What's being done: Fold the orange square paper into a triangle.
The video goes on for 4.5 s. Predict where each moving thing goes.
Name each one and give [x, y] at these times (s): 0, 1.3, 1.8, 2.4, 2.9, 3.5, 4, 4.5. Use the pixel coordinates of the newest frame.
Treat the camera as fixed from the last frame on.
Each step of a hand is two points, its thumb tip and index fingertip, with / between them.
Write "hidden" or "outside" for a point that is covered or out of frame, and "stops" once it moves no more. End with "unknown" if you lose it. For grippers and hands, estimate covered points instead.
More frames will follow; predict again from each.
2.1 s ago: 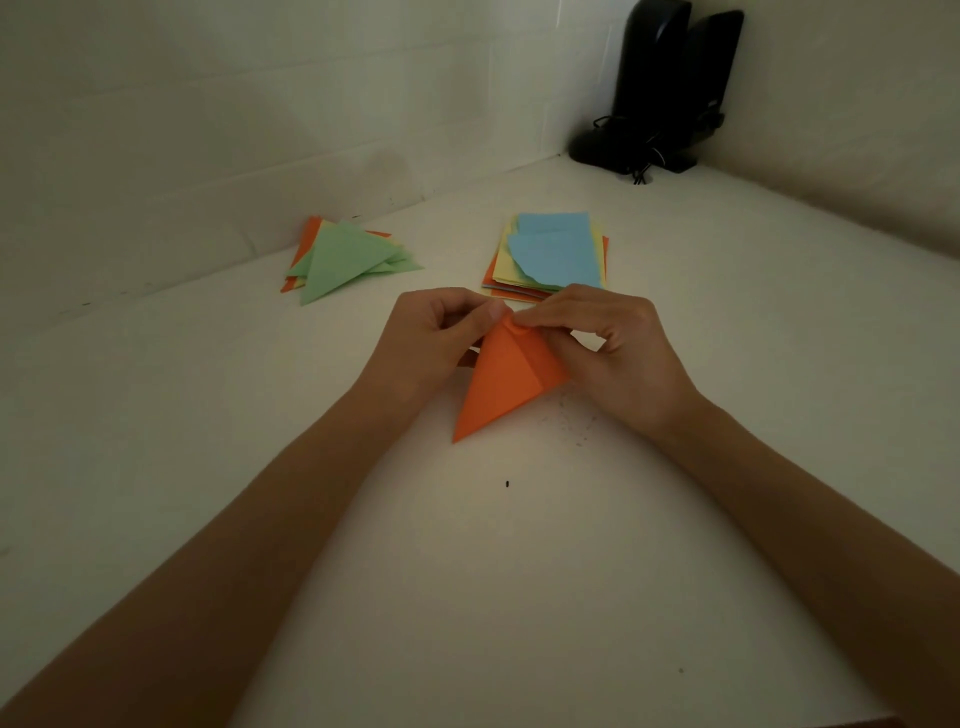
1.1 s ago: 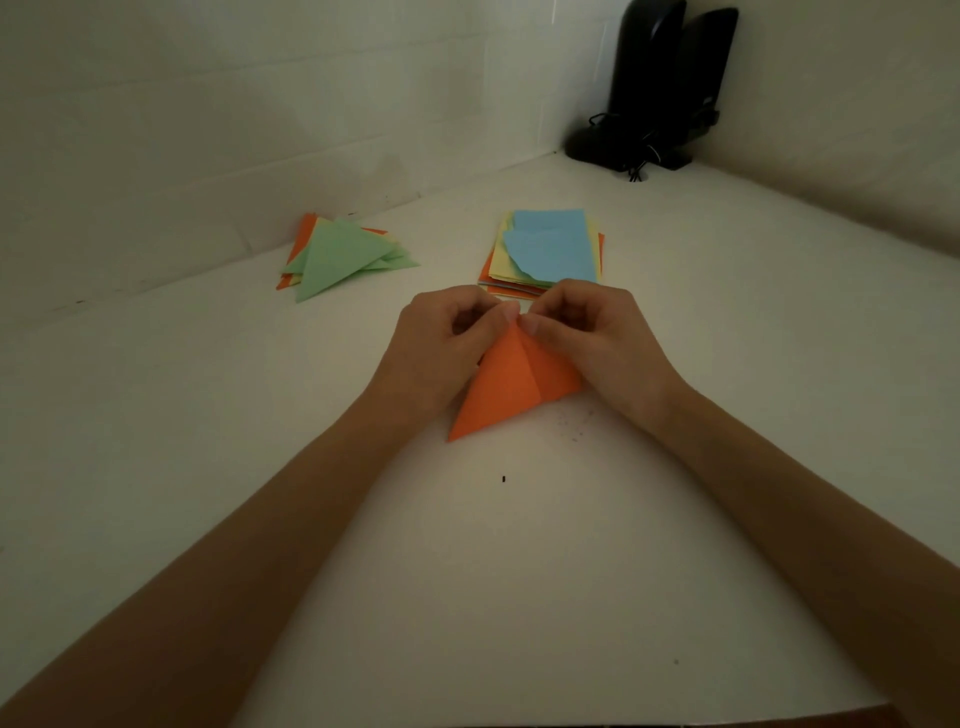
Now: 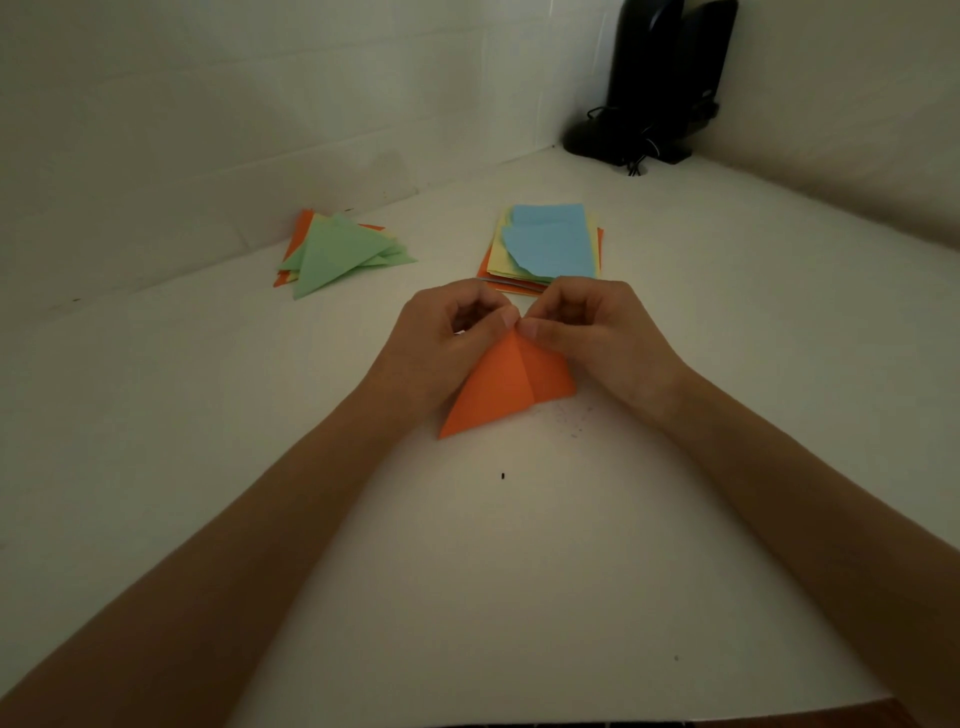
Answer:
orange paper: [510, 378] [526, 327] [541, 356] [531, 337] [512, 312] [511, 323] [526, 335] [520, 342]
left hand: [513, 308]/[518, 316] [470, 308]/[477, 298] [500, 329]/[502, 313] [485, 311]/[490, 306] [493, 314]/[482, 289] [501, 330]/[491, 268] [502, 285]/[488, 317] [487, 313]/[493, 312]
right hand: [516, 326]/[526, 329] [544, 311]/[543, 298] [553, 311]/[540, 311] [546, 305]/[543, 309] [535, 296]/[535, 293] [533, 298]/[519, 301] [551, 286]/[540, 299] [538, 286]/[537, 287]

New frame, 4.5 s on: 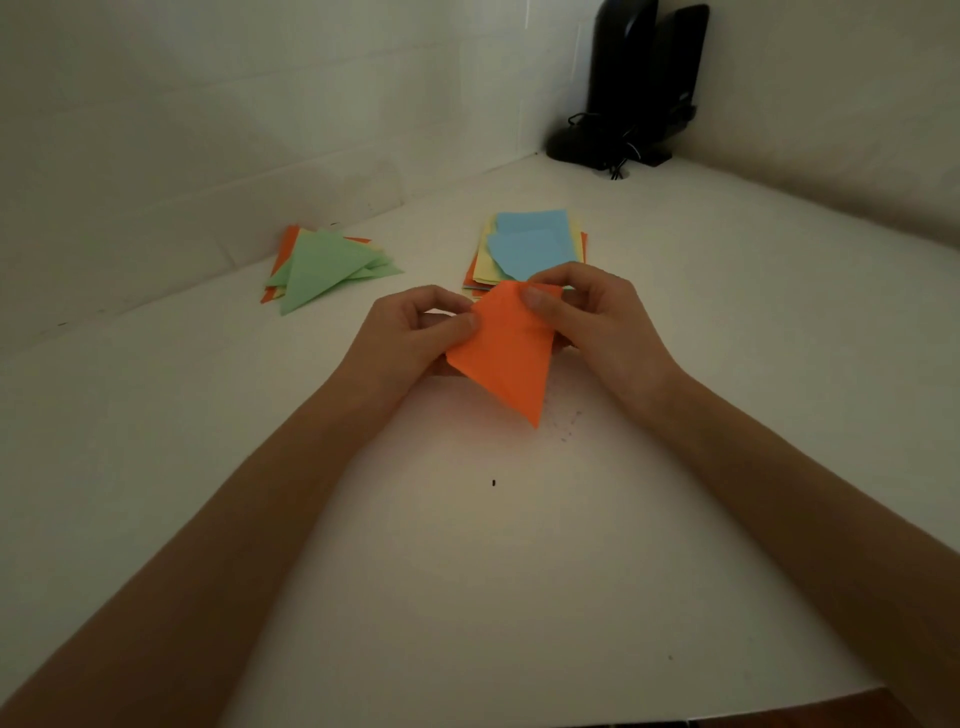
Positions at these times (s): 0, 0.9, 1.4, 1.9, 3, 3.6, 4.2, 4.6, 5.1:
orange paper: [507, 348] [517, 340] [509, 362] [512, 362] [511, 296] [527, 268] [488, 282] [487, 328] [483, 355]
left hand: [473, 322]/[479, 320] [459, 322]/[476, 314] [472, 332]/[481, 315] [472, 331]/[491, 324] [469, 309]/[473, 302] [489, 292]/[492, 310] [455, 299]/[458, 322] [466, 324]/[445, 332] [466, 328]/[432, 354]
right hand: [523, 293]/[521, 294] [527, 320]/[502, 289] [521, 323]/[509, 317] [524, 318]/[527, 320] [524, 293]/[529, 297] [499, 312]/[501, 320] [564, 256]/[556, 276] [507, 335]/[514, 327] [487, 351]/[509, 339]

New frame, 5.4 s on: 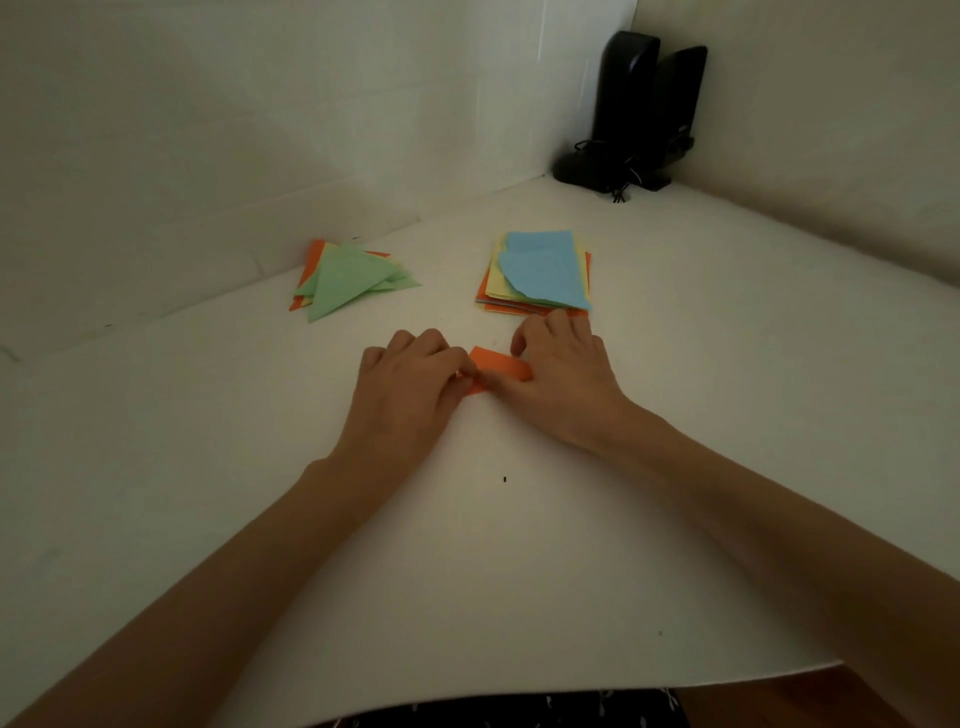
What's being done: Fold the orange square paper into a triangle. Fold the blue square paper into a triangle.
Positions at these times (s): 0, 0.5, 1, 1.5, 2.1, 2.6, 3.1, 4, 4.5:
orange paper: [495, 365] [488, 369] [482, 372] [469, 368] [475, 364] [475, 357] [360, 275] [359, 288] [359, 288]
blue paper: [543, 278] [543, 278] [543, 278] [543, 278] [543, 278] [543, 278] [543, 267] [447, 309] [467, 332]
left hand: [464, 372]/[466, 371] [459, 374]/[460, 377] [410, 420]/[435, 402] [427, 425]/[459, 406] [426, 423]/[451, 394] [451, 355]/[440, 353] [331, 273]/[322, 267] [458, 323]/[465, 295] [485, 361]/[494, 320]
right hand: [484, 358]/[516, 345] [570, 374]/[515, 367] [559, 382]/[514, 376] [537, 349]/[470, 334] [528, 341]/[514, 319] [492, 366]/[499, 339] [553, 305]/[545, 291] [500, 349]/[488, 337] [514, 335]/[520, 347]

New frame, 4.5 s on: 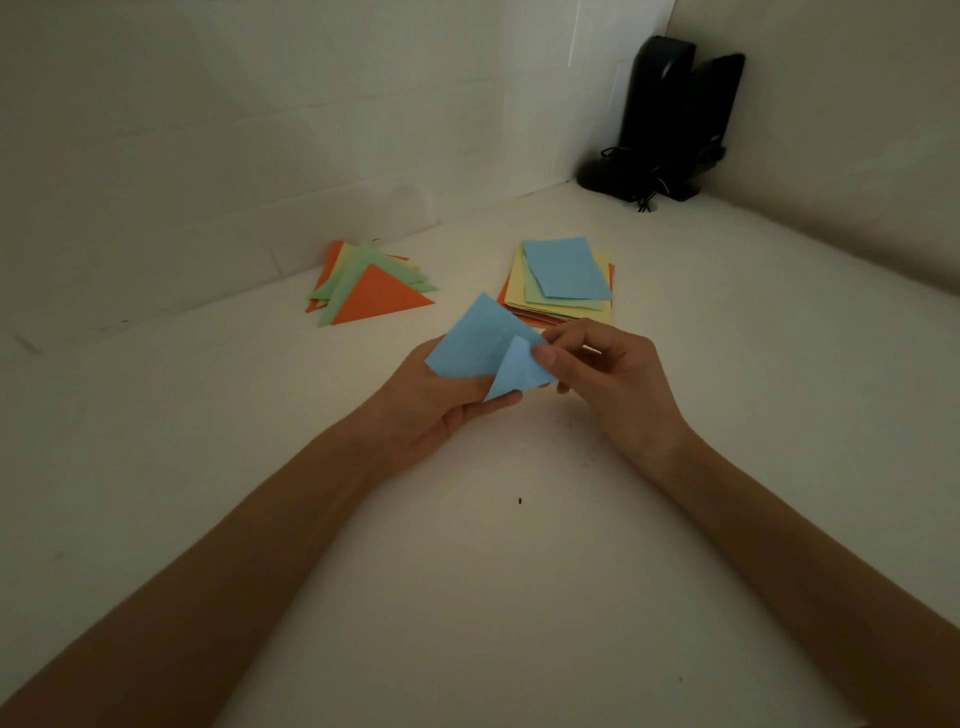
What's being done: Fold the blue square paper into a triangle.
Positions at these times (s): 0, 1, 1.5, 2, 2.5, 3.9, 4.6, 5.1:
blue paper: [489, 348] [490, 392] [496, 390] [501, 386] [492, 369] [527, 295] [498, 299] [481, 303]
left hand: [504, 377]/[516, 334] [511, 370]/[515, 340] [528, 378]/[529, 344] [513, 359]/[524, 342] [499, 345]/[503, 318] [475, 311]/[462, 296] [495, 336]/[501, 332] [496, 328]/[511, 334]
right hand: [536, 351]/[541, 364] [529, 371]/[540, 384] [529, 369]/[539, 381] [533, 355]/[544, 337] [541, 356]/[539, 351] [579, 322]/[588, 339] [534, 347]/[545, 351] [516, 362]/[523, 361]

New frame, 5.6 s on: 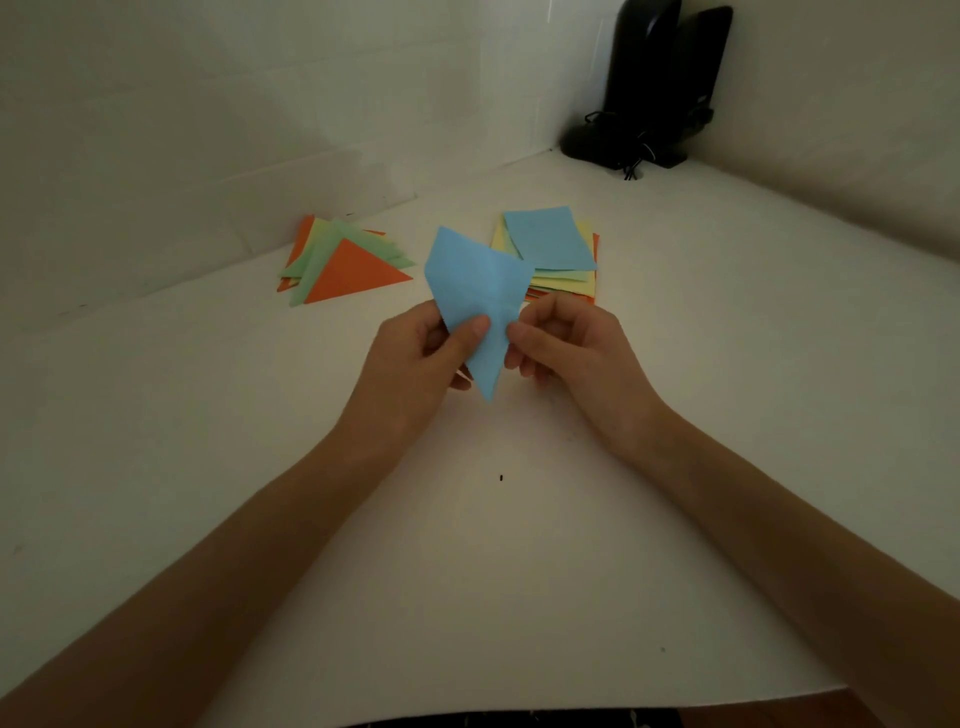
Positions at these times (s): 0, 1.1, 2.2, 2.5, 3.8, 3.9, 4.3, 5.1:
blue paper: [478, 296] [472, 376] [486, 391] [487, 383] [490, 416] [491, 416] [496, 406] [521, 398]
left hand: [478, 309]/[491, 314] [468, 313]/[490, 326] [491, 322]/[506, 331] [480, 317]/[490, 322] [510, 346]/[506, 347] [505, 344]/[506, 347] [500, 331]/[497, 337] [491, 343]/[499, 354]
right hand: [507, 327]/[518, 336] [517, 331]/[512, 340] [501, 332]/[498, 357] [505, 338]/[498, 351] [497, 360]/[499, 362] [496, 361]/[500, 363] [497, 349]/[496, 353] [514, 336]/[513, 342]

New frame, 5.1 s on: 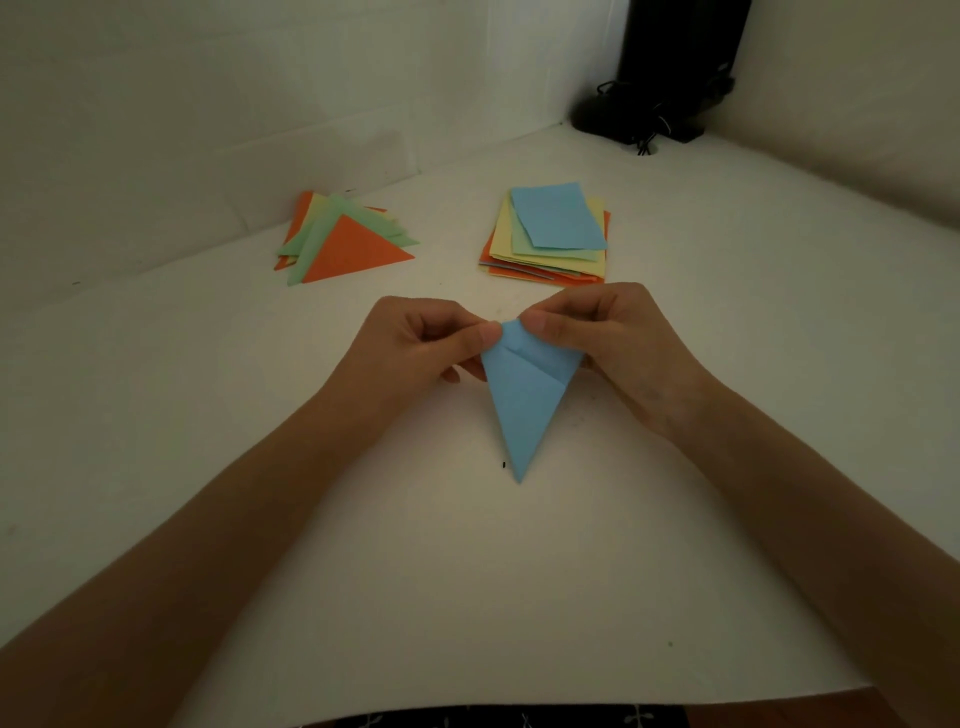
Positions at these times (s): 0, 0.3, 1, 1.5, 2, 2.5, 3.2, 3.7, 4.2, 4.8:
blue paper: [526, 383] [520, 366] [534, 351] [533, 356] [528, 351] [528, 329] [536, 343] [523, 341] [516, 345] [548, 354]
left hand: [495, 325]/[504, 336] [485, 317]/[494, 314] [466, 312]/[482, 306] [484, 328]/[486, 312] [473, 329]/[477, 320] [476, 305]/[477, 278] [503, 324]/[498, 296] [479, 313]/[465, 290] [453, 317]/[473, 310] [481, 318]/[488, 314]
right hand: [520, 317]/[518, 324] [516, 311]/[524, 312] [531, 330]/[514, 306] [534, 327]/[513, 324] [547, 306]/[541, 314] [525, 313]/[524, 304] [533, 304]/[513, 305] [538, 299]/[521, 297] [533, 323]/[514, 309] [550, 260]/[515, 302]

